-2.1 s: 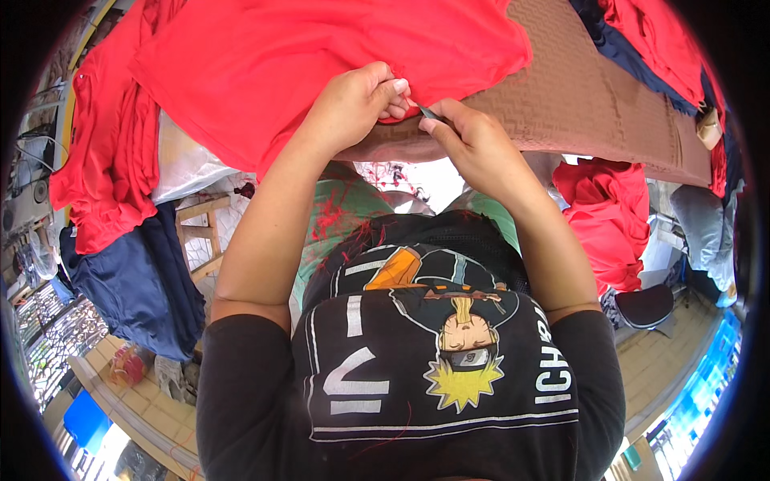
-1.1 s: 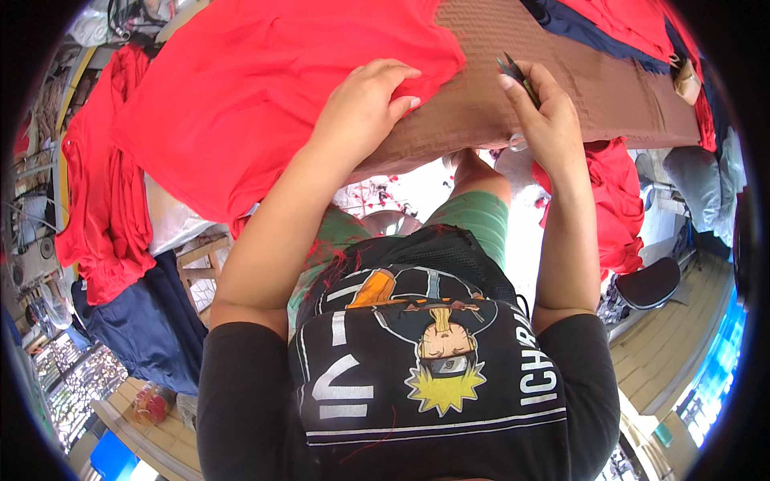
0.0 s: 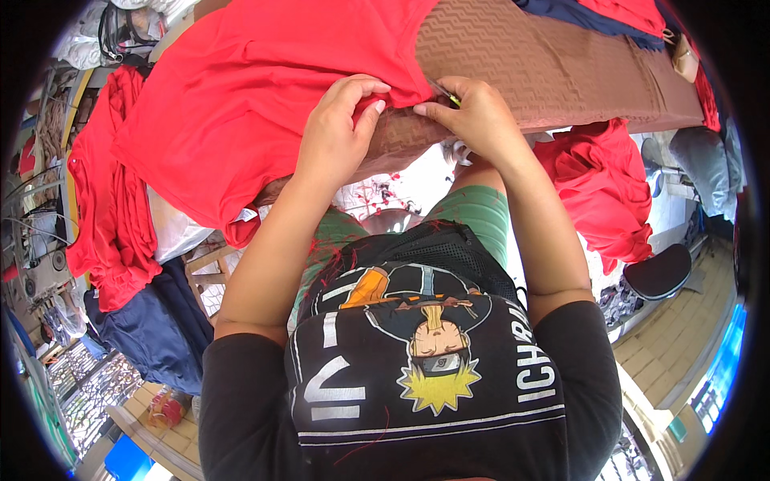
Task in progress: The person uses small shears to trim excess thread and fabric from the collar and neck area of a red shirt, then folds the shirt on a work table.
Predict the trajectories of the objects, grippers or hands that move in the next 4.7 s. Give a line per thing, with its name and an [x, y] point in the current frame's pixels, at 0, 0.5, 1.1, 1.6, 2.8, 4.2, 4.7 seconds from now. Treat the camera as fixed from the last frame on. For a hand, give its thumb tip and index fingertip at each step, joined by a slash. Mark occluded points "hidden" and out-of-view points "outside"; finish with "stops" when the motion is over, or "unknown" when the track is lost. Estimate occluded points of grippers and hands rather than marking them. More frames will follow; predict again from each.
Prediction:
red shirt: [267, 96] [273, 95] [272, 95] [273, 92] [281, 82] [277, 95] [275, 95]
small thread snips with yellow-green handle: [450, 96] [475, 107] [496, 86] [483, 110] [509, 110] [491, 122] [460, 120]
left hand: [380, 105]/[382, 89] [440, 115]/[444, 89] [439, 109]/[449, 93] [442, 96]/[429, 99] [352, 180]/[356, 156] [424, 104]/[424, 96] [418, 91]/[418, 84]
right hand: [425, 107]/[435, 95] [450, 114]/[440, 118] [460, 89]/[457, 89] [474, 117]/[477, 104] [497, 116]/[497, 101] [468, 130]/[485, 121] [445, 128]/[461, 117]

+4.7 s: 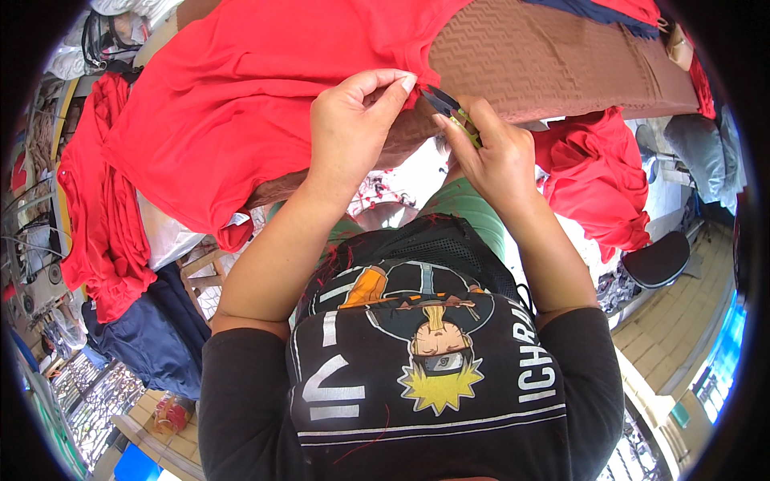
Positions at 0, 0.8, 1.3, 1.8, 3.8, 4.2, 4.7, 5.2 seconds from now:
small thread snips with yellow-green handle: [454, 112] [446, 106] [463, 128] [464, 59] [433, 117] [471, 104] [486, 98] [519, 68]
left hand: [409, 83]/[408, 75] [412, 83]/[411, 78] [350, 132]/[352, 123] [363, 119]/[363, 103] [400, 138]/[402, 130] [366, 160]/[361, 134] [373, 203]/[373, 193] [392, 97]/[413, 84]
right hand: [438, 121]/[455, 108] [437, 117]/[453, 106] [447, 126]/[449, 93] [443, 60]/[446, 55] [427, 128]/[443, 116] [451, 113]/[467, 93] [465, 106]/[487, 97] [502, 80]/[525, 65]

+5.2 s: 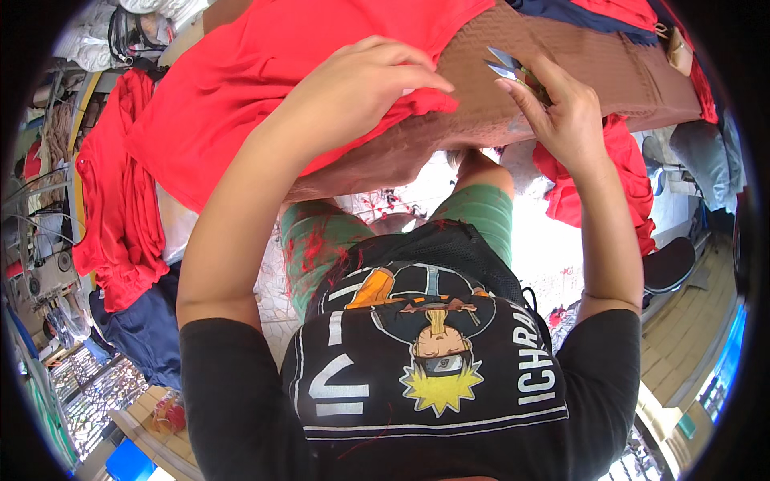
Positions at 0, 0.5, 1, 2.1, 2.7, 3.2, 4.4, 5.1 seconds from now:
red shirt: [262, 82] [269, 70] [282, 101] [283, 102] [288, 98] [286, 98] [292, 93] [300, 82]
small thread snips with yellow-green handle: [517, 75] [497, 66] [460, 86] [433, 124] [453, 108] [454, 108] [440, 120] [485, 92]
left hand: [404, 101]/[423, 90] [421, 67]/[423, 52] [393, 156]/[393, 141] [405, 120]/[403, 116] [384, 122]/[388, 99] [377, 128]/[391, 124] [382, 132]/[396, 127] [408, 132]/[410, 109]
right hand: [503, 85]/[523, 72] [467, 67]/[469, 86] [431, 72]/[425, 85] [428, 134]/[446, 122] [417, 115]/[411, 101] [434, 120]/[433, 94] [427, 137]/[422, 108] [469, 109]/[470, 78]

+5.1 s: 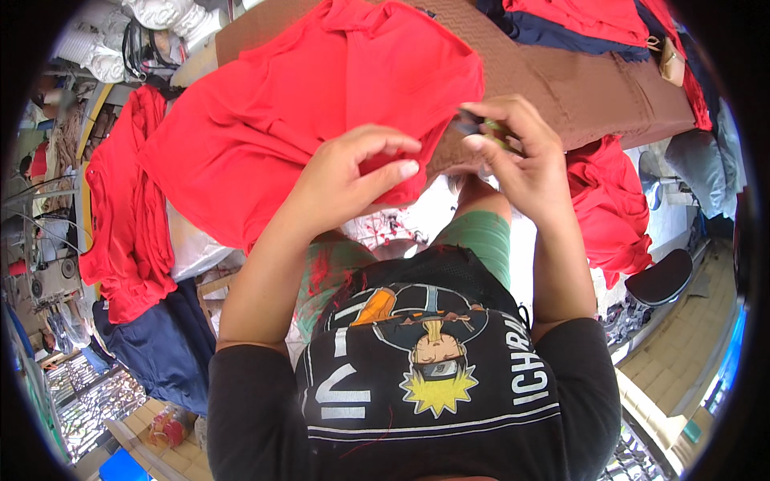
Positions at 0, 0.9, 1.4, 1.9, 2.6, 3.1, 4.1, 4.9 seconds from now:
red shirt: [313, 114] [298, 95] [336, 67] outside [378, 56] [369, 91] [374, 90] [360, 89]
small thread snips with yellow-green handle: [484, 127] [500, 107] hidden hidden [569, 100] [538, 150] [492, 106] [405, 143]
left hand: [413, 166]/[414, 144] [442, 102]/[436, 82] outside/[268, 13] unknown
right hand: [469, 144]/[470, 114] [470, 96]/[470, 125] unknown

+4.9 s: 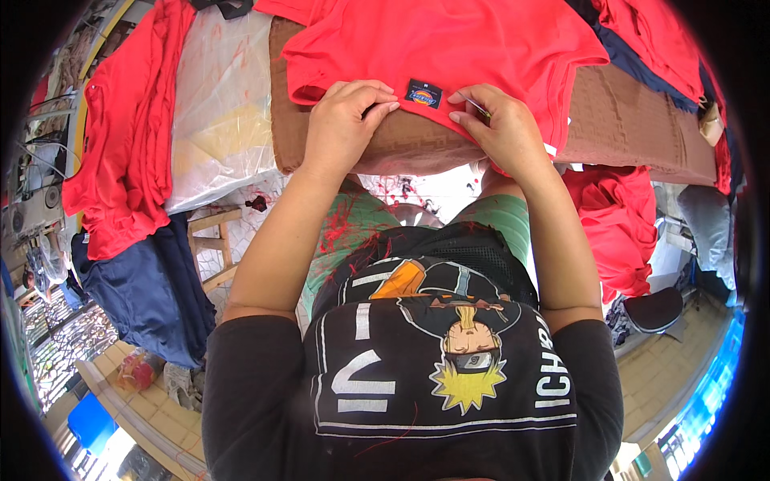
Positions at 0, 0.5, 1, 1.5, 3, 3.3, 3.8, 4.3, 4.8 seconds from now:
red shirt: [439, 42] [440, 42] [456, 57] [448, 33] [447, 22] [447, 26] [446, 14] [466, 33] [468, 32]
small thread snips with yellow-green handle: [480, 111] [473, 120] [512, 141] [532, 82] [459, 82] [473, 89] [527, 78] [561, 86] [489, 103]
left hand: [392, 109]/[387, 97] [368, 109]/[366, 96] [363, 177]/[352, 172] [379, 65]/[379, 51] [421, 63]/[424, 68] [254, 115]/[317, 101] [363, 57]/[350, 42] [398, 98]/[404, 66] [463, 111]/[476, 69]
right hand: [457, 116]/[458, 101] [454, 128]/[462, 111] [500, 145]/[504, 137] [506, 90]/[508, 87] [445, 84]/[458, 83] [456, 90]/[472, 86] [517, 75]/[524, 60] [570, 85]/[567, 70] [480, 105]/[483, 91]

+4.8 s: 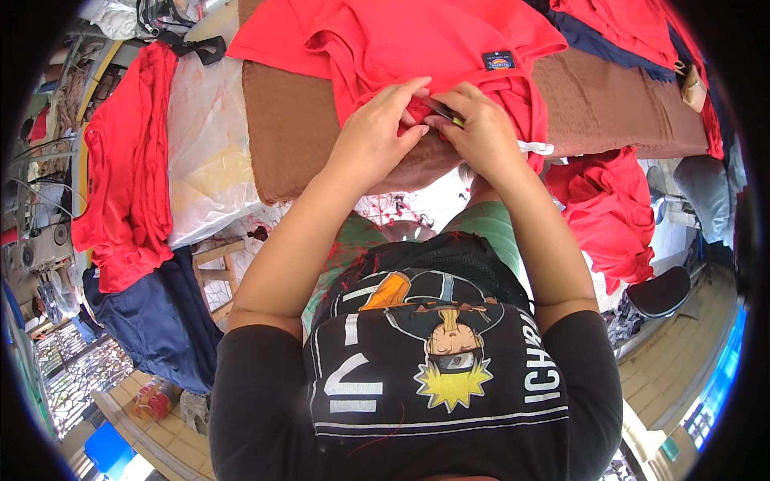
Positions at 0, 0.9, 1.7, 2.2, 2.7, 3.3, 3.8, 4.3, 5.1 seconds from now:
small thread snips with yellow-green handle: [446, 113] [452, 113] [441, 119] [442, 119] [470, 115] [452, 116] [450, 115] [450, 114] [429, 126]
left hand: [421, 126]/[426, 83] [424, 112]/[408, 116] [426, 103]/[411, 111] [424, 105]/[411, 111] [373, 135]/[367, 146] [411, 138]/[418, 121] [406, 129]/[406, 122] [400, 141]/[398, 127] [404, 122]/[402, 116]
right hand: [437, 117]/[439, 102] [437, 123]/[440, 109] [434, 128]/[432, 115] [432, 129]/[433, 120] [455, 124]/[453, 108] [443, 119]/[438, 111] [443, 119]/[436, 111] [444, 119]/[437, 111] [436, 131]/[432, 120]

